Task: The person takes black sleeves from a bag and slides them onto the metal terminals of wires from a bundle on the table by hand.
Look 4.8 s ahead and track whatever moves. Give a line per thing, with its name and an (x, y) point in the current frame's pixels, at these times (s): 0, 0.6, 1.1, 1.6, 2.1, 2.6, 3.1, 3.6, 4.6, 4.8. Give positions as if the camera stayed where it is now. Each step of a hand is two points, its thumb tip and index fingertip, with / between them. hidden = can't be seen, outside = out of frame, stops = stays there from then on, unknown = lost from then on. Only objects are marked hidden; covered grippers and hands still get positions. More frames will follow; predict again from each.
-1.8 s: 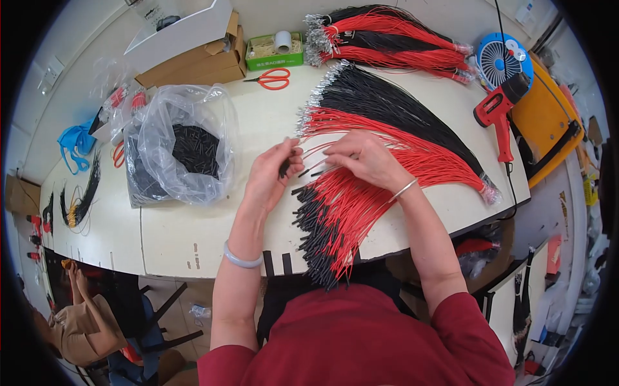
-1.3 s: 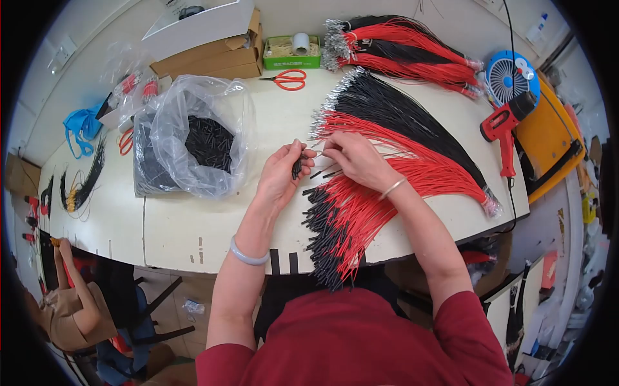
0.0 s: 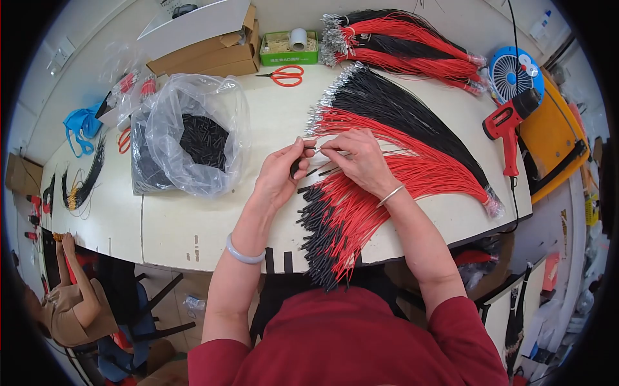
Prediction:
handful of black sleeves: (294, 168) (297, 170) (285, 164) (294, 170) (300, 171) (299, 170) (298, 170) (297, 169) (279, 164) (281, 166)
left hand: (302, 138)/(314, 145) (301, 142)/(313, 143) (289, 141)/(294, 136) (301, 146)/(305, 141) (309, 148)/(314, 147) (311, 146)/(316, 149) (313, 147)/(318, 153) (308, 141)/(319, 144) (287, 142)/(293, 136) (290, 142)/(296, 136)
right hand: (327, 152)/(326, 150) (326, 155)/(325, 152) (322, 153)/(326, 150) (330, 151)/(328, 148) (329, 148)/(329, 148) (331, 150)/(332, 151) (334, 154)/(335, 152) (331, 155)/(330, 155) (338, 142)/(344, 139) (333, 137)/(338, 132)

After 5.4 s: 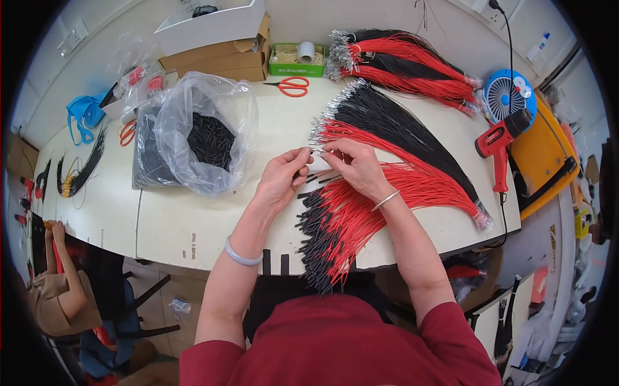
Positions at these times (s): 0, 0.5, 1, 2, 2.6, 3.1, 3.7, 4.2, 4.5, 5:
handful of black sleeves: (296, 176) hidden hidden (284, 171) (296, 178) (301, 179) (300, 179) (299, 179) (284, 169) (295, 173)
red wire with metal terminal: (321, 152) (322, 157) (321, 159) (321, 170) hidden hidden hidden hidden hidden hidden
red wire with metal terminal: hidden hidden hidden hidden (331, 159) (325, 158) (324, 158) (325, 159) (322, 170) hidden
left hand: (307, 153)/(311, 152) (309, 154)/(313, 160) (311, 153)/(314, 162) (292, 144)/(301, 145) (307, 153)/(313, 153) (312, 154)/(316, 158) (315, 155)/(318, 159) (307, 154)/(317, 152) (289, 151)/(297, 147) (302, 153)/(311, 150)

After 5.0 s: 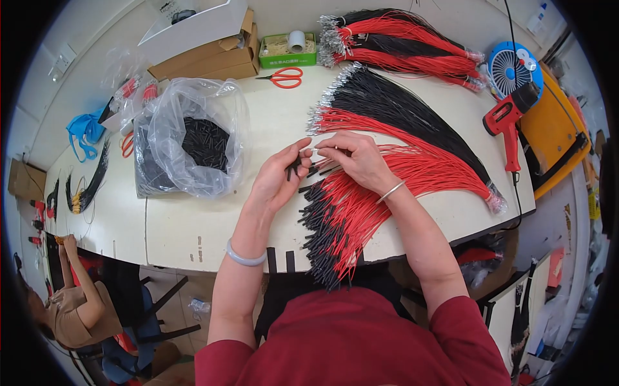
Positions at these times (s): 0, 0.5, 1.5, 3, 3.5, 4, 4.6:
left hand: (297, 146)/(307, 142) (303, 143)/(312, 150) (301, 147)/(312, 146) (306, 148)/(312, 145) (310, 148)/(315, 153) (311, 148)/(316, 155) (309, 141)/(319, 147)
right hand: (324, 153)/(320, 146) (325, 153)/(324, 150) (328, 157)/(328, 155) (330, 149)/(329, 143) (332, 154)/(331, 150) stops

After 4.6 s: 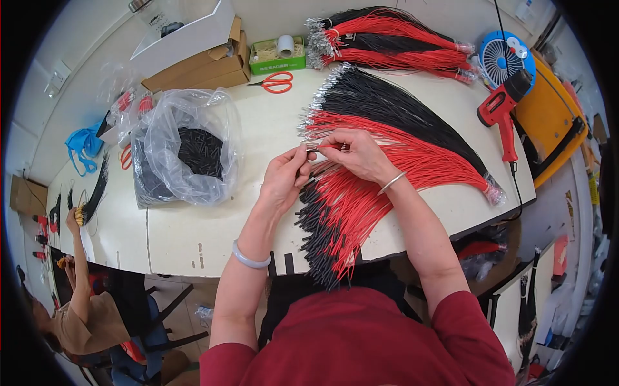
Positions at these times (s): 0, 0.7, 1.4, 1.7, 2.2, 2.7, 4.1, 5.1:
handful of black sleeves: (298, 174) (288, 176) (290, 175) (290, 175) (292, 174) (279, 175) hidden hidden
red wire with metal terminal: hidden (317, 144) (319, 152) (319, 154) (318, 150) (318, 164) hidden hidden
left hand: (301, 144)/(311, 149) (294, 146)/(301, 147) (306, 150)/(311, 158) (310, 151)/(315, 162) (299, 145)/(311, 148) (285, 149)/(294, 143) (304, 150)/(309, 158) (304, 146)/(308, 161)

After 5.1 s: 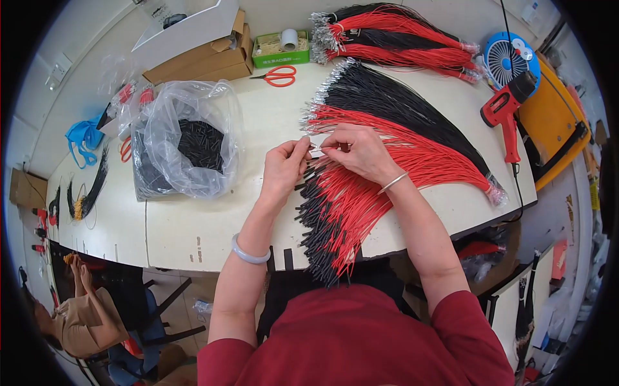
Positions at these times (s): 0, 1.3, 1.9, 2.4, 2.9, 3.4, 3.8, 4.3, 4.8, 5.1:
handful of black sleeves: hidden hidden (293, 162) (277, 166) (296, 171) (295, 170) (294, 169) (293, 168) hidden hidden
left hand: (306, 140)/(310, 155) (309, 142)/(317, 157) (304, 139)/(313, 144) (283, 138)/(291, 134) (302, 147)/(308, 142) (306, 146)/(310, 143) (310, 147)/(314, 152) (301, 141)/(312, 145) (279, 139)/(286, 134) (279, 141)/(284, 136)
right hand: (331, 151)/(330, 147) (330, 148)/(329, 144) (330, 149)/(326, 145) (327, 152)/(324, 146) (323, 145)/(321, 143) (325, 146)/(324, 143) (327, 152)/(326, 148) (329, 149)/(327, 145) (359, 128)/(361, 126) (367, 119)/(372, 117)

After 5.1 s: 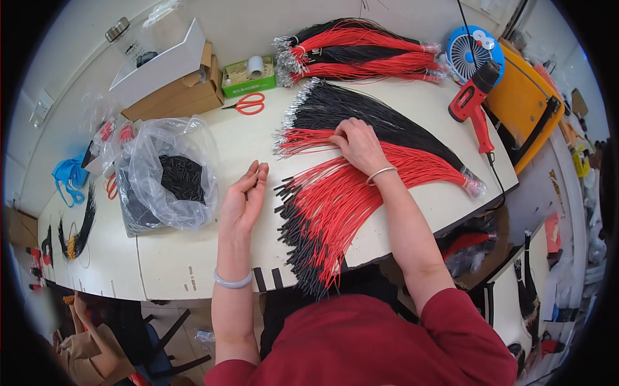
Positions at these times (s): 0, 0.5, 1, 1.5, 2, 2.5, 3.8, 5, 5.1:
left hand: (253, 168)/(258, 162) (266, 168)/(271, 162) (272, 168)/(279, 168) (273, 167)/(280, 172) (275, 166)/(281, 172) (272, 168)/(281, 166) (278, 171)/(283, 170) (255, 166)/(262, 159) (256, 168)/(262, 161)
right hand: (335, 135)/(340, 132) (299, 156)/(296, 151) (294, 168)/(291, 162) (295, 171)/(295, 166) (298, 169)/(295, 164) (298, 171)/(293, 168) (298, 171)/(299, 170) (300, 169)/(293, 163) (299, 167)/(292, 162)

